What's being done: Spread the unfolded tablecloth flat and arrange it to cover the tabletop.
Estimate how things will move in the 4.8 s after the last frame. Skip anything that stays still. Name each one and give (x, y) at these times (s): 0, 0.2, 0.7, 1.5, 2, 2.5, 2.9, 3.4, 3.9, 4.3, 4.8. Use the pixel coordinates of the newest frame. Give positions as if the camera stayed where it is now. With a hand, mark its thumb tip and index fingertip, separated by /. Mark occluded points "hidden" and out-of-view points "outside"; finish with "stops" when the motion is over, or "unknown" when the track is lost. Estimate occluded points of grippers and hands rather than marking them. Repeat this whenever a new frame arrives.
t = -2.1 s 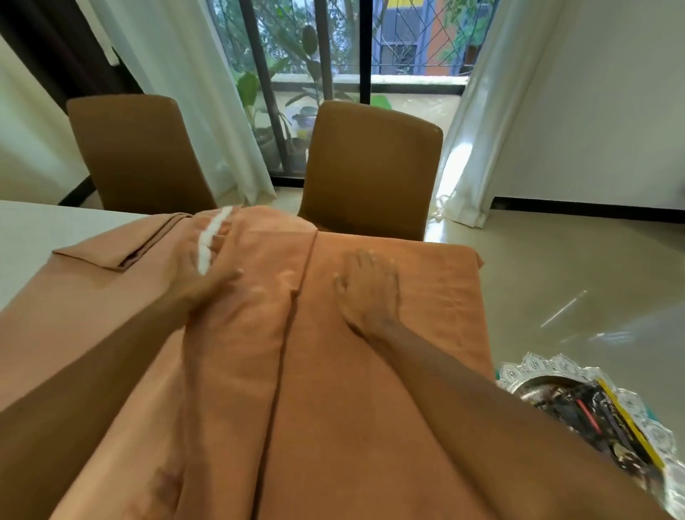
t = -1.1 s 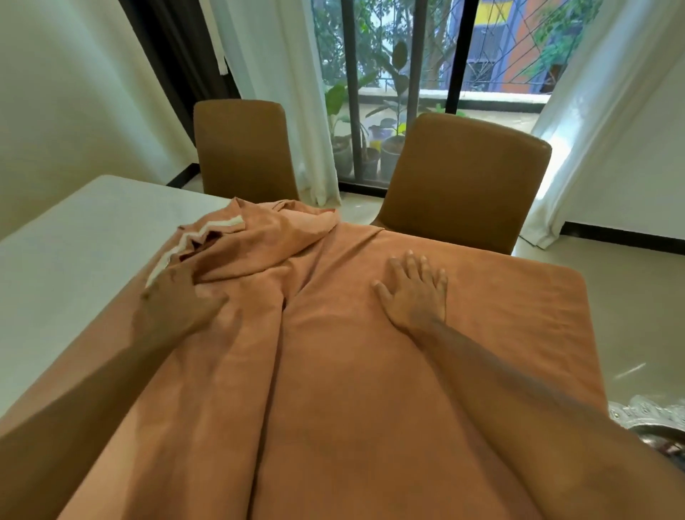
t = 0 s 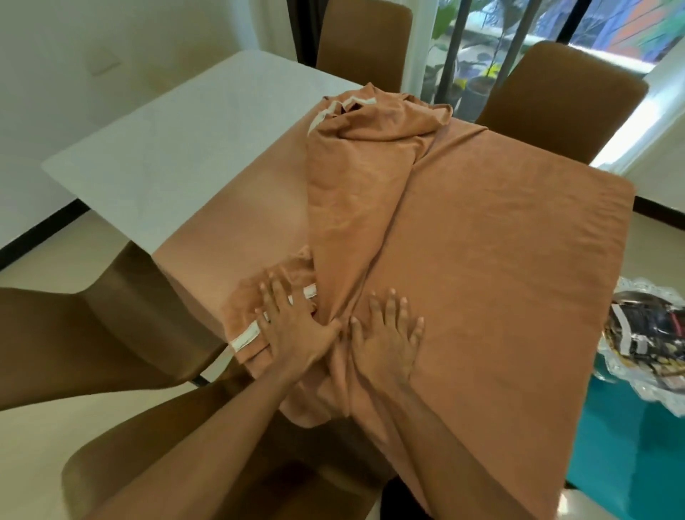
orange tablecloth: (401, 252) (378, 268) (399, 259) (369, 243) (341, 227) (327, 223) (335, 231) (330, 229) (269, 210) (222, 185) (211, 178)
left hand: (348, 317)/(295, 276) (339, 338)/(290, 284) (310, 319)/(301, 297) (239, 248)/(248, 247) (270, 279)/(276, 271) (204, 207)/(188, 185) (208, 240)/(191, 212) (181, 234)/(184, 218) (128, 195)/(131, 188) (122, 183)/(129, 176) (72, 159)/(75, 143)
right hand: (358, 318)/(375, 296) (353, 323)/(373, 299) (356, 323)/(376, 300) (335, 314)/(353, 300) (270, 290)/(313, 276) (268, 299)/(309, 282) (241, 263)/(260, 251) (229, 271)/(255, 254) (218, 253)/(241, 250) (169, 219)/(200, 209) (175, 218)/(203, 212)

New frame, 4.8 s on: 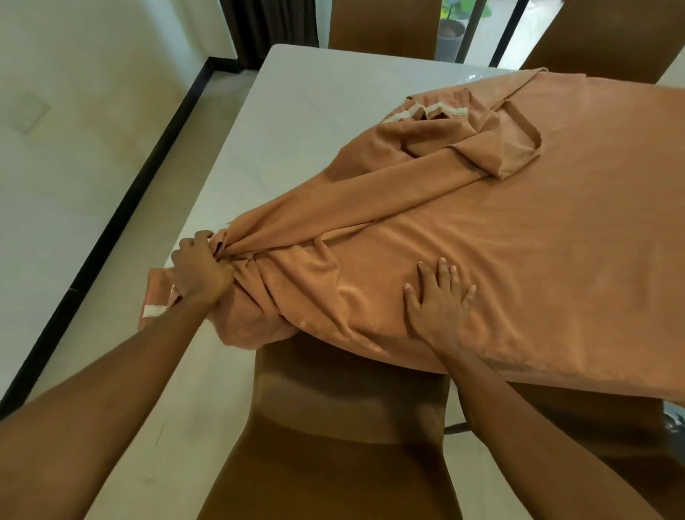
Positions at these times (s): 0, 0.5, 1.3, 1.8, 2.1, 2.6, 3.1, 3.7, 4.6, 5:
orange tablecloth: (460, 225) (439, 221) (362, 190) (385, 192) (408, 194) (420, 193) (435, 179) (370, 142) (360, 126) (375, 132)
left hand: (223, 262)/(209, 241) (248, 248)/(260, 225) (199, 219)/(209, 207) (264, 177)/(280, 180) (303, 159)/(311, 149) (361, 126)/(362, 113) (394, 108)/(387, 114) (259, 46)/(257, 40) (263, 79)/(272, 60) (290, 92)/(295, 79)
right hand: (409, 284)/(423, 264) (352, 263)/(366, 243) (316, 204)/(331, 205) (355, 146)/(374, 155) (378, 129)/(397, 151) (423, 132)/(434, 122) (420, 135)/(429, 124) (302, 49)/(303, 39) (307, 78)/(316, 73) (308, 93)/(323, 93)

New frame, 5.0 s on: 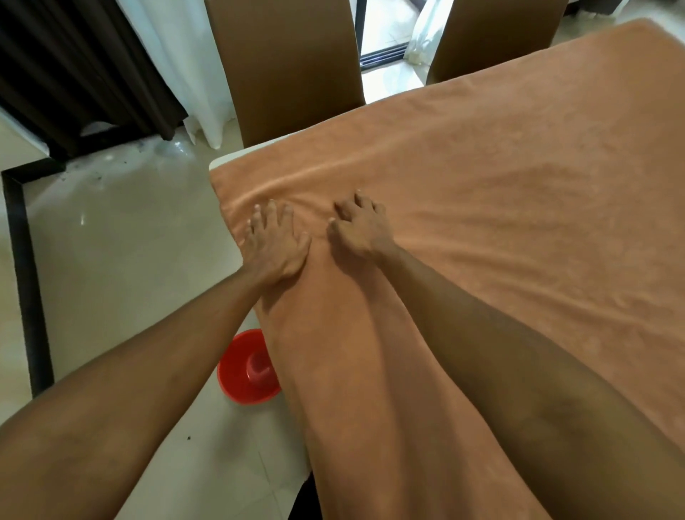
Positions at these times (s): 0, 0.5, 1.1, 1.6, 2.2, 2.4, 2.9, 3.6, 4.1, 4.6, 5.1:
orange tablecloth: (471, 236) (452, 226) (416, 218) (413, 213) (428, 234) (448, 247) (498, 285) (554, 326) (540, 355) (518, 361) (538, 337)
left hand: (305, 231)/(284, 205) (289, 212)/(270, 185) (274, 189)/(252, 165) (260, 171)/(240, 148) (254, 209)/(239, 189) (265, 234)/(250, 211) (318, 329)/(299, 302) (372, 435)/(350, 387) (396, 479)/(377, 422) (380, 469)/(361, 409) (361, 411)/(349, 365)
right hand: (332, 221)/(338, 205) (308, 217)/(322, 191) (282, 199)/(291, 176) (262, 184)/(269, 161) (246, 271)/(255, 239) (336, 257)/(348, 240) (314, 423)/(313, 398) outside/(395, 486) outside/(426, 483) outside/(412, 470) (392, 453)/(406, 411)

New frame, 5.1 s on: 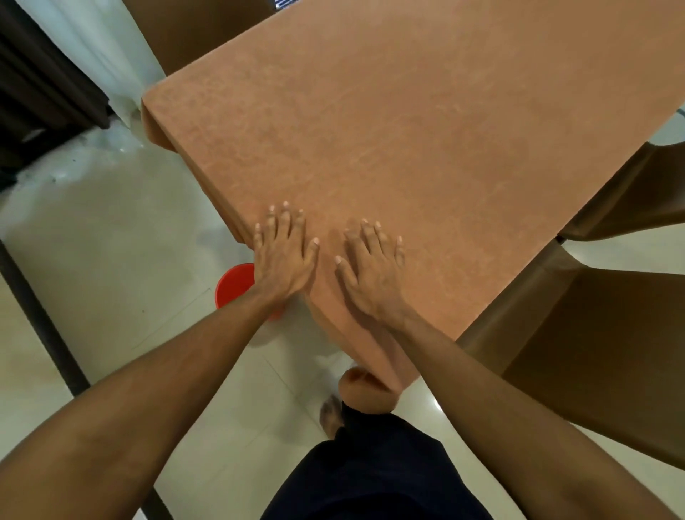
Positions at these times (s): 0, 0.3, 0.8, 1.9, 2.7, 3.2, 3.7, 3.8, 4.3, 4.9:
orange tablecloth: (423, 134) (420, 130) (360, 103) (344, 113) (421, 120) (456, 128) (448, 126) (461, 131) (573, 98) (569, 65)
left hand: (313, 238)/(298, 213) (293, 204)/(274, 179) (212, 115)/(192, 98) (190, 89)/(175, 74) (375, 226)/(364, 200) (428, 253)/(408, 228) (511, 233)/(490, 208) (518, 220)/(494, 199) (541, 204)/(503, 192) (569, 190)/(507, 187)
right hand: (342, 256)/(349, 232) (311, 229)/(321, 203) (224, 147)/(236, 126) (191, 197)/(197, 174) (349, 321)/(353, 291) (458, 270)/(455, 248) (538, 209)/(539, 193) (527, 207)/(516, 190) (631, 190)/(612, 176) (614, 160)/(583, 147)

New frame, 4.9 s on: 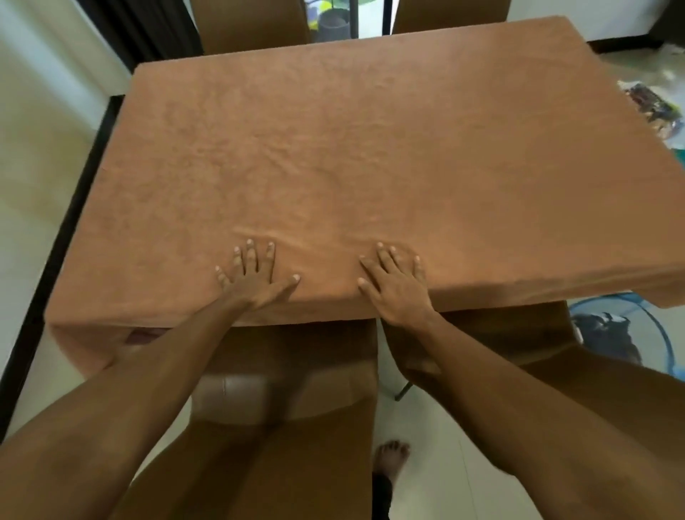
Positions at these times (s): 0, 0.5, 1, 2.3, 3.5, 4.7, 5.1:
orange tablecloth: (353, 166) (386, 161) (438, 161) (531, 144) (463, 160) (447, 130) (440, 127)
left hand: (298, 274)/(268, 244) (365, 252)/(342, 229) (557, 273)/(526, 244) outside (596, 129)/(571, 117) (548, 33)/(527, 30) (551, 33)/(530, 28)
right hand: (362, 276)/(364, 255) (458, 246)/(453, 237) (635, 264)/(621, 245) outside (603, 117)/(600, 101) (547, 32)/(544, 24) (548, 29)/(548, 19)

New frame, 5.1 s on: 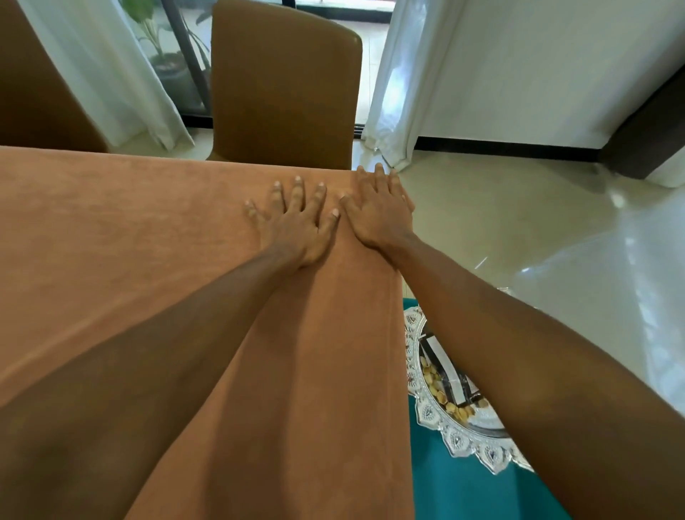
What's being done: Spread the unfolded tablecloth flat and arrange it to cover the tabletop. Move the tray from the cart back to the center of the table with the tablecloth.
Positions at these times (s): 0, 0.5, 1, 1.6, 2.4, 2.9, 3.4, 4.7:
orange tablecloth: (187, 300) (172, 347) (137, 399) (106, 378) (130, 367) (174, 369) (219, 306) (219, 306)
ornate silver tray with snacks: (466, 386) (466, 386) (466, 386) (466, 386) (466, 386) (466, 386) (494, 375) (650, 519)
left hand: (335, 208)/(320, 183) (359, 375)/(337, 324) outside outside outside outside (474, 371)/(461, 333) (487, 497)/(471, 468)
right hand: (347, 193)/(364, 169) (326, 272)/(341, 245) (323, 438)/(349, 388) (319, 499)/(346, 430) outside outside (557, 428)/(572, 428) outside

